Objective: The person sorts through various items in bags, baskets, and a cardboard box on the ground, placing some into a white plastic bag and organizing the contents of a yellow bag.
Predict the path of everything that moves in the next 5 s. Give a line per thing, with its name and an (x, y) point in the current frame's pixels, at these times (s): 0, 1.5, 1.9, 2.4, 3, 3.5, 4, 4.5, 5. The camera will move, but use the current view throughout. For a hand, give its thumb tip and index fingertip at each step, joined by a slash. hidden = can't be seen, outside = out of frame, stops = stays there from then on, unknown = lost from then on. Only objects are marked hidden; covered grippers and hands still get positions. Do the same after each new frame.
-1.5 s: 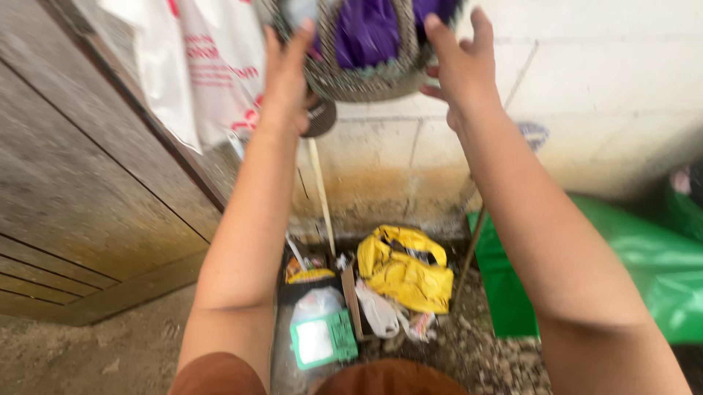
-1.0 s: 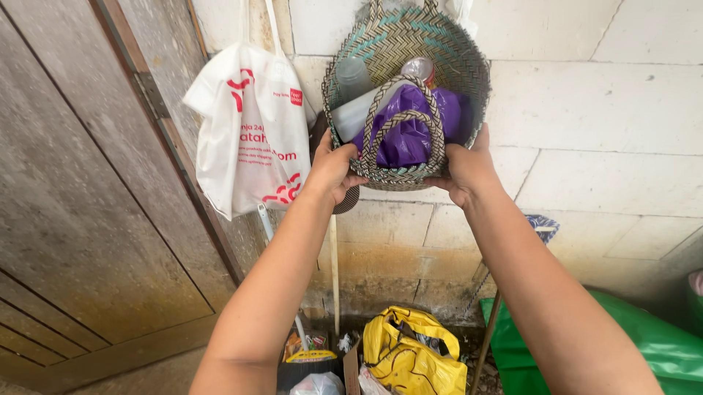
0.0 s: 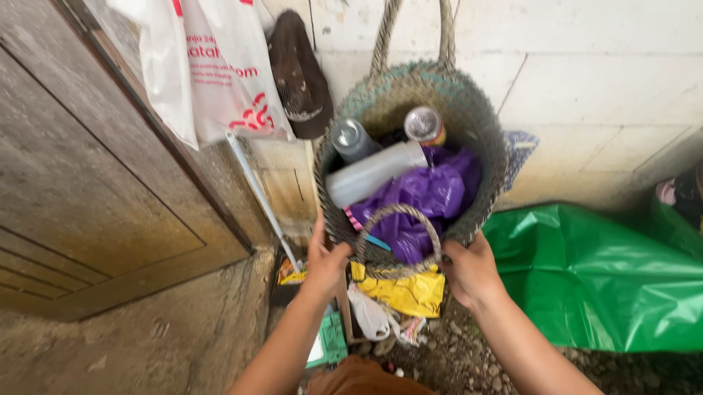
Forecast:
woven basket: (409, 170) (424, 300) (428, 309) (439, 327) stops
left hand: (347, 250)/(320, 208) (397, 300)/(391, 296) (387, 293)/(384, 292) (386, 294)/(386, 293) (303, 273)/(308, 266) (226, 165)/(222, 156) (235, 135)/(221, 112) (244, 162)/(231, 134) (305, 271)/(302, 243)
right hand: (441, 241)/(447, 216) (434, 324)/(447, 325) (425, 315)/(430, 312) (406, 289)/(404, 284) (343, 270)/(338, 261) (268, 155)/(261, 136) (278, 127)/(263, 109) (287, 172)/(278, 156) (336, 288)/(342, 268)

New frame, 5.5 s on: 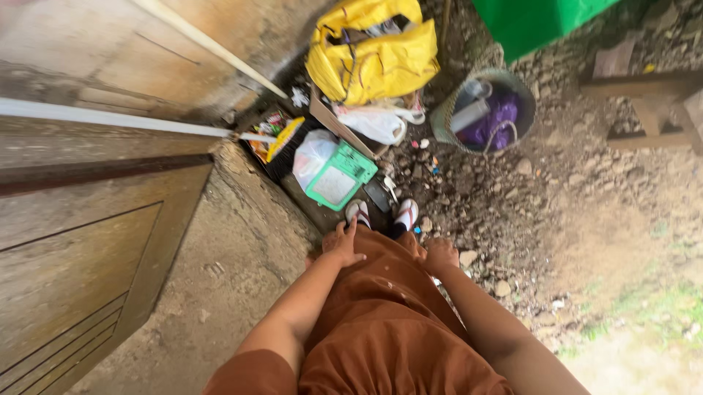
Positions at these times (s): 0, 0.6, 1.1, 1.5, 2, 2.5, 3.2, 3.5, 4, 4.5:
white tote bag with logos: hidden (384, 111) (384, 111) (384, 111) (366, 121) (363, 114) (361, 89) (358, 88) (357, 84) (379, 86)
left hand: (363, 256)/(352, 215) (365, 302)/(375, 305) (364, 229)/(368, 233) (365, 140)/(366, 132) (358, 151)/(353, 149) (372, 124)/(358, 120) (323, 88)/(321, 87) (291, 89)/(290, 88) (299, 88)/(297, 86) (357, 95)/(338, 85)
right hand: (416, 253)/(426, 233) (451, 311)/(445, 311) (411, 226)/(411, 225) (391, 141)/(392, 135) (375, 131)/(375, 120) (370, 101)/(373, 99) (400, 85)/(397, 80) (413, 97)/(410, 92) (401, 97)/(420, 80) (399, 75)/(396, 71)

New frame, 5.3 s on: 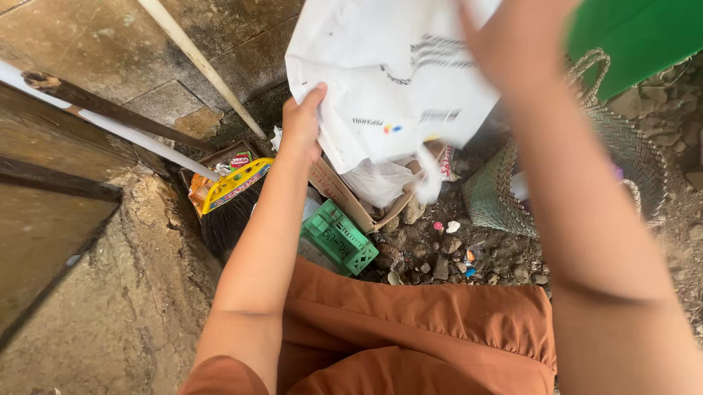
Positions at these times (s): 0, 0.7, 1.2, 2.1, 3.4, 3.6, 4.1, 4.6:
white tote bag with logos: (384, 77) (438, 96) (455, 120) (465, 144) (485, 185) (473, 183) (441, 199) (452, 191)
large yellow bag: (382, 91) (382, 91) (382, 91) (382, 91) (382, 91) (382, 91) (378, 77) (376, 75)
yellow printed wrapper: hidden hidden hidden (425, 201) (403, 173) (370, 181) stops
left hand: (325, 88)/(328, 84) (405, 164)/(397, 134) (418, 175)/(399, 129) (376, 137)/(377, 128) (430, 238)/(430, 233) (419, 225)/(421, 216) (409, 229)/(412, 211) (393, 228)/(402, 215)

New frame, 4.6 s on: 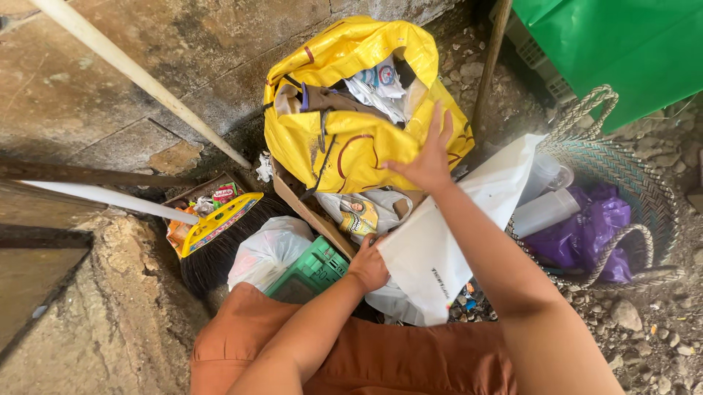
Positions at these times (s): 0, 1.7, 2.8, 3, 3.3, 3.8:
woven basket: (593, 208) (593, 208) (636, 251) (641, 267) (639, 277) outside
white tote bag with logos: (450, 230) (457, 191) (477, 216) (484, 220) (499, 249) (483, 249)
large yellow bag: (362, 110) outside outside stops
left hand: (388, 269)/(398, 253) (431, 224)/(424, 212) (467, 212)/(458, 200) (460, 210)/(451, 199) (500, 257)/(527, 243) (496, 291)/(505, 275)
right hand: (384, 164)/(436, 106) outside (667, 319)/outside (675, 338)/outside (684, 355)/outside (643, 365)/(676, 369)

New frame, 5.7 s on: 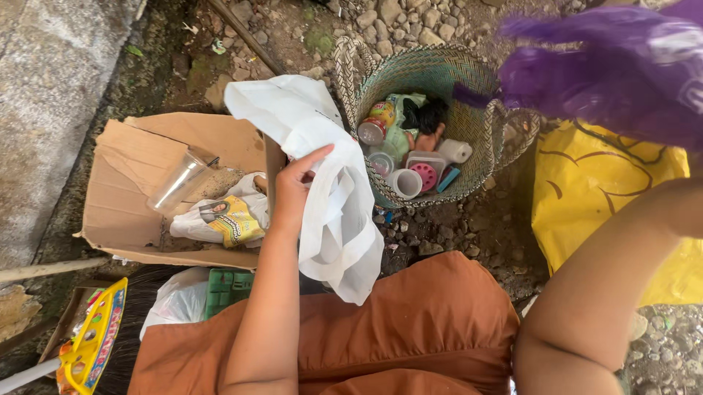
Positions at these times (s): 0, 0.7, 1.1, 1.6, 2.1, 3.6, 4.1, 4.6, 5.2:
purple plastic bag: (610, 71) (517, 139) stops
white tote bag with logos: (324, 181) (326, 164) (296, 170) (291, 184) (292, 185) (286, 175) (281, 177) (301, 170) (288, 175)
clear plastic cup: (379, 166) hidden hidden hidden hidden hidden (373, 100) (317, 149) (296, 189)
left hand: (337, 181)/(333, 150) (322, 161)/(301, 170) (189, 164)/(205, 149) (247, 189)/(215, 135) (262, 185)/(218, 132) (217, 196)/(211, 161) (229, 190)/(223, 154) (237, 181)/(229, 145) (218, 194)/(209, 156)
right hand: (695, 149)/outside (348, 198)/(342, 159) (393, 159)/(399, 147) (376, 162)/(366, 155) (379, 134)/(373, 100) (378, 114)/(374, 100) (395, 115)/(401, 75) (370, 129)/(385, 70) (392, 197)/(392, 170)

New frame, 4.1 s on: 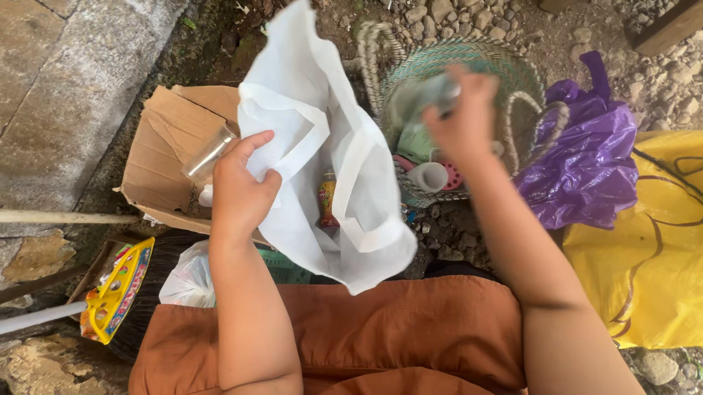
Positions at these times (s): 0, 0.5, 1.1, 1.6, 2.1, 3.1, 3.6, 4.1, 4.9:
white tote bag with logos: (324, 165) (346, 160) (330, 163) (334, 170) (332, 163) (345, 177) stops
clear plastic cup: (423, 97) (382, 139) (350, 178) stops
frosted white plastic bottle: (428, 177) (431, 177) (434, 177) (495, 105) (364, 212) stops
pink round perforated lid: (450, 177) (450, 177) (450, 177) (450, 177) (450, 177) (425, 154) (330, 182) hidden hidden
small clear plastic box: (464, 174) (464, 174) (464, 174) (464, 174) (464, 174) (464, 174) (437, 186) (464, 147) (488, 152)
left hand: (271, 171)/(271, 135) (281, 163)/(278, 126) (260, 174)/(256, 135) (272, 168)/(261, 129) (282, 165)/(275, 125) (302, 171)/(296, 124) (303, 176)/(298, 130) stops
right hand: (441, 115)/(454, 74) (435, 124)/(458, 64) (425, 198)/(427, 171) (541, 128)/(569, 88) (424, 161)/(440, 94) (444, 155)/(437, 129) (438, 173)/(439, 149) (479, 128)/(500, 132) (482, 129)/(496, 126)

